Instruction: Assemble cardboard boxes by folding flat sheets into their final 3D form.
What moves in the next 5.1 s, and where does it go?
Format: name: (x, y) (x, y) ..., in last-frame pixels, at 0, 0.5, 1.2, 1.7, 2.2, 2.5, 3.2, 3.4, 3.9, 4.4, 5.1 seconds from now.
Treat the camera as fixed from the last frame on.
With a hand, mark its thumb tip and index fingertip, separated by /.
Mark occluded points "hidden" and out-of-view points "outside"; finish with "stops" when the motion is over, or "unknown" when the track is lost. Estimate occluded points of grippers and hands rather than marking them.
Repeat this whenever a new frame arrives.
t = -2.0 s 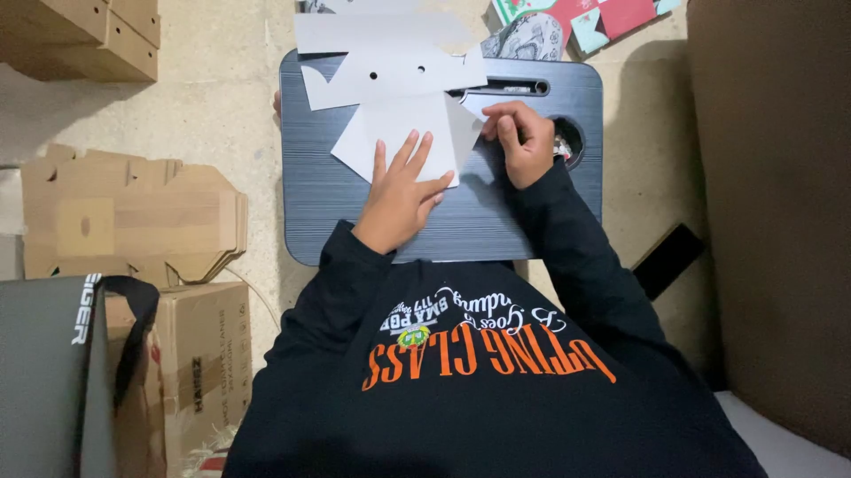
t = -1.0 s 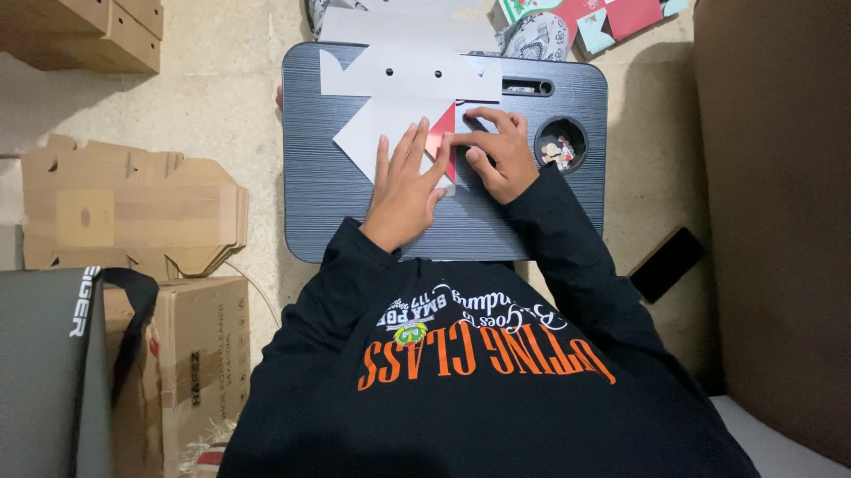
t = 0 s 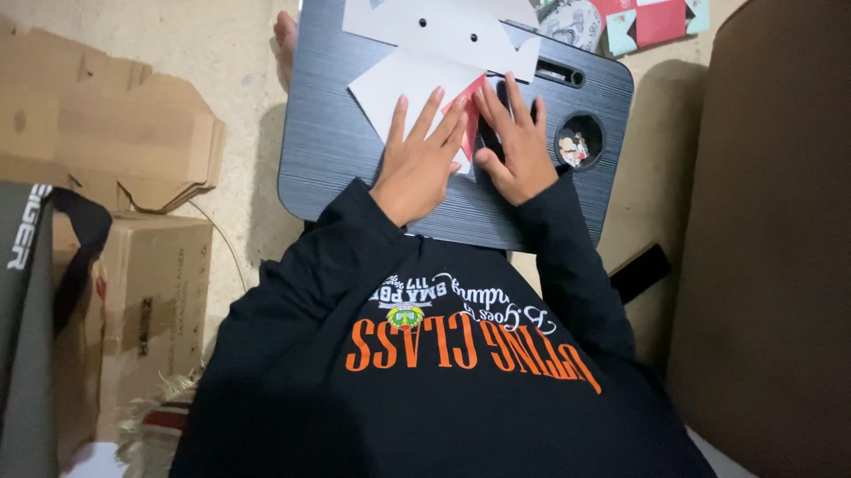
red and mint cardboard gift box with white interior: (439, 60) (449, 56) (477, 57) (480, 63) (488, 69) (478, 77) (472, 78) (464, 89) (466, 97) (465, 97) (444, 58)
left hand: (455, 167)/(462, 117) (445, 178)/(463, 131) (431, 190)/(441, 180) (459, 173)/(464, 108) (418, 156)/(444, 101) (447, 199)/(473, 135) (468, 198)/(480, 146) (471, 205)/(475, 148) (470, 218)/(479, 156) (473, 211)/(476, 154) (489, 228)/(492, 149)
right hand: (473, 153)/(483, 90) (480, 221)/(486, 166) (462, 181)/(486, 124) (467, 178)/(497, 122) (446, 180)/(486, 117) (455, 184)/(472, 130) (522, 187)/(569, 149) (516, 194)/(578, 151) (485, 177)/(518, 116) (482, 187)/(507, 136) (488, 177)/(511, 130)

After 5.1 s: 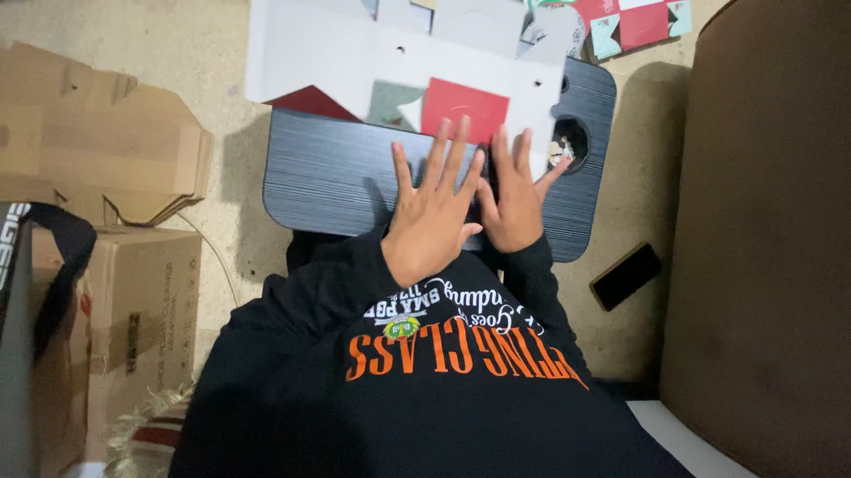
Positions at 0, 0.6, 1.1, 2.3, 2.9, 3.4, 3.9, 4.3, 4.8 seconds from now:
red and mint cardboard gift box with white interior: (428, 64) (403, 104) (393, 125) (430, 83) (484, 98) (485, 102) (485, 103) (484, 101) (492, 111)
left hand: (478, 233)/(478, 154) (462, 221)/(478, 167) (473, 230)/(488, 171) (470, 224)/(470, 152) (452, 196)/(445, 131) (428, 188)/(491, 152) (431, 196)/(477, 172) (433, 196)/(479, 169) (416, 202)/(459, 190)
right hand: (476, 181)/(498, 134) (506, 234)/(524, 179) (501, 166)/(554, 120) (490, 196)/(497, 171) (503, 210)/(567, 160) (451, 237)/(499, 172) (462, 214)/(511, 155) (462, 244)/(503, 177) (503, 224)/(574, 167)

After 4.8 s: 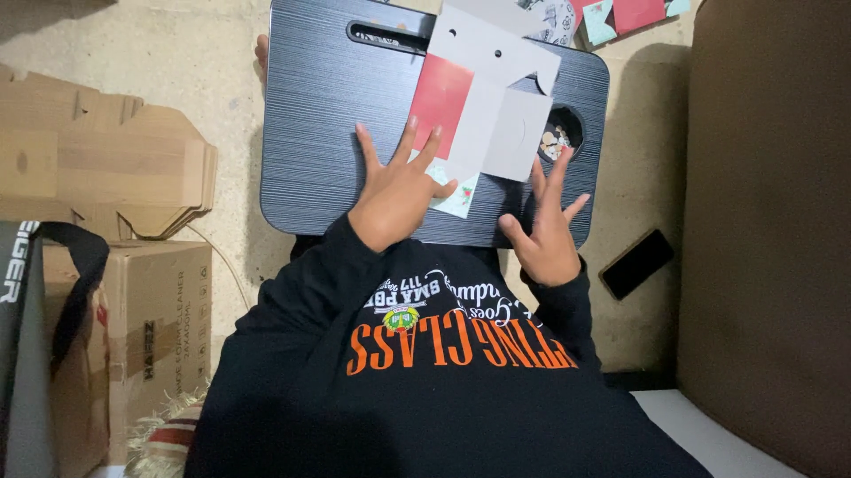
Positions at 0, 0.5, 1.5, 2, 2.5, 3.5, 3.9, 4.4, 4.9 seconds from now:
red and mint cardboard gift box with white interior: (483, 106) (491, 107) (488, 101) (489, 106) (490, 110) (457, 130) stops
left hand: (413, 201)/(455, 187) (398, 209)/(439, 201) (475, 202)/(484, 144) (448, 196)/(470, 137) (454, 185)/(474, 147) (471, 210)/(477, 154) (472, 211)/(474, 157) (472, 220)/(483, 169) (470, 217)/(480, 166)
right hand: (500, 218)/(568, 156) (453, 209)/(477, 142) (468, 204)/(496, 150) (481, 203)/(494, 159) (513, 175)/(528, 133) (491, 190)/(496, 147) (557, 187)/(572, 150) (550, 164)/(553, 98) (518, 240)/(524, 140)

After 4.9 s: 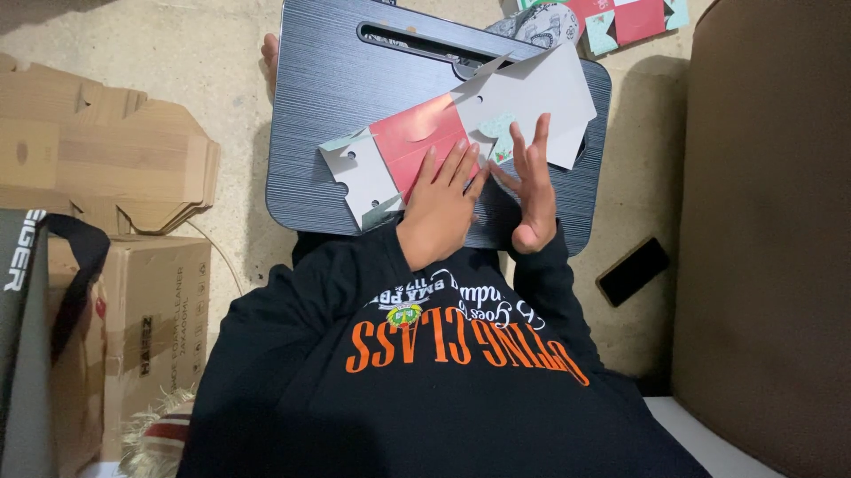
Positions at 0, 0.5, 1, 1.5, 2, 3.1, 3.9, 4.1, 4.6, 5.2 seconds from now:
red and mint cardboard gift box with white interior: (460, 133) (458, 133) (457, 136) (421, 143) (416, 144) (413, 151) (418, 144) (420, 138) (419, 108) (468, 111)
left hand: (472, 218)/(484, 168) (474, 217)/(484, 168) (476, 225)/(482, 170) (474, 228)/(467, 158) (469, 229)/(461, 159) (477, 224)/(475, 168) (478, 223)/(477, 168) (480, 226)/(482, 165) (471, 213)/(496, 182) (438, 177)/(407, 108)
right hand: (522, 241)/(530, 143) (504, 214)/(526, 123) (530, 199)/(555, 113) (558, 221)/(575, 134) (627, 189)/(596, 141) (580, 191)/(549, 101) (535, 181)/(560, 100) (521, 167)/(549, 105) (519, 153)/(535, 142) (527, 166)/(551, 138)

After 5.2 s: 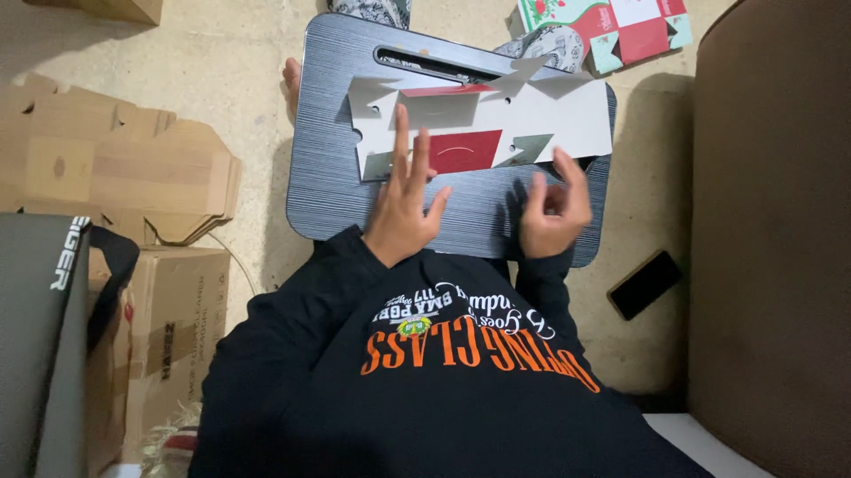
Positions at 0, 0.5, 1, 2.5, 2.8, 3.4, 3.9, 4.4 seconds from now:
red and mint cardboard gift box with white interior: (479, 125) (487, 132) (511, 137) (520, 136) (522, 140) (523, 129) (529, 100) (539, 72)
left hand: (450, 188)/(421, 121) (450, 165)/(427, 97) (462, 182)/(470, 143) (451, 173)/(462, 145) (454, 174)/(460, 141) (473, 205)/(493, 186) (445, 160)/(426, 111) (469, 201)/(474, 174)
right hand: (536, 178)/(559, 151) (525, 171)/(543, 145) (520, 177)/(530, 166) (511, 180)/(514, 171) (493, 188)/(495, 181) (501, 190)/(505, 182) (539, 180)/(531, 155) (477, 174)/(516, 133)

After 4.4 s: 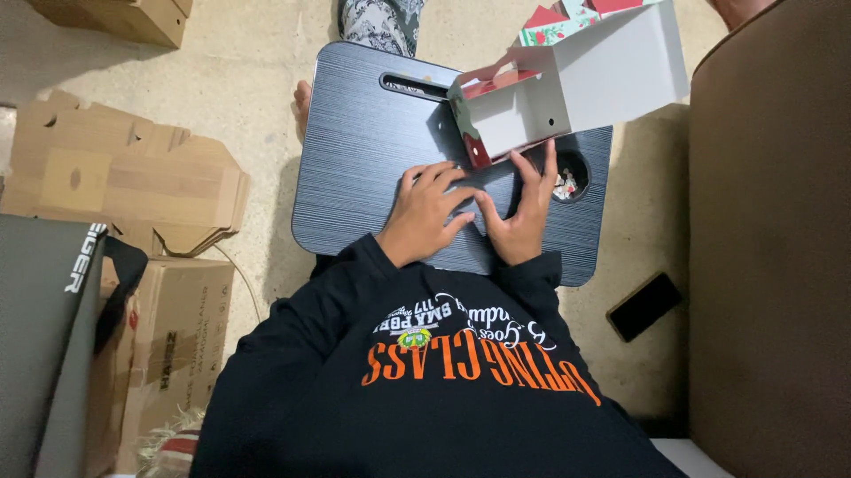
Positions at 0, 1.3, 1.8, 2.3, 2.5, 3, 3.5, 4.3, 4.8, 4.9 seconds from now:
red and mint cardboard gift box with white interior: (539, 98) (492, 114) (483, 109) (489, 113) (488, 116) (482, 117) (481, 115) (467, 126) (493, 129) (486, 133)
left hand: (470, 218)/(475, 192) (458, 210)/(452, 213) (461, 216)/(460, 215) (491, 171)/(517, 146) (470, 163)/(481, 154) (478, 160)/(473, 162) (481, 165)/(484, 158) (471, 195)/(489, 157) (471, 198)/(478, 164) (475, 202)/(486, 165)
right hand: (478, 193)/(516, 155) (466, 195)/(482, 187) (478, 208)/(479, 205) (499, 210)/(499, 203) (506, 203)/(505, 203) (507, 190)/(518, 190) (500, 193)/(512, 185) (491, 202)/(490, 192) (516, 200)/(526, 193) (514, 201)/(524, 194)

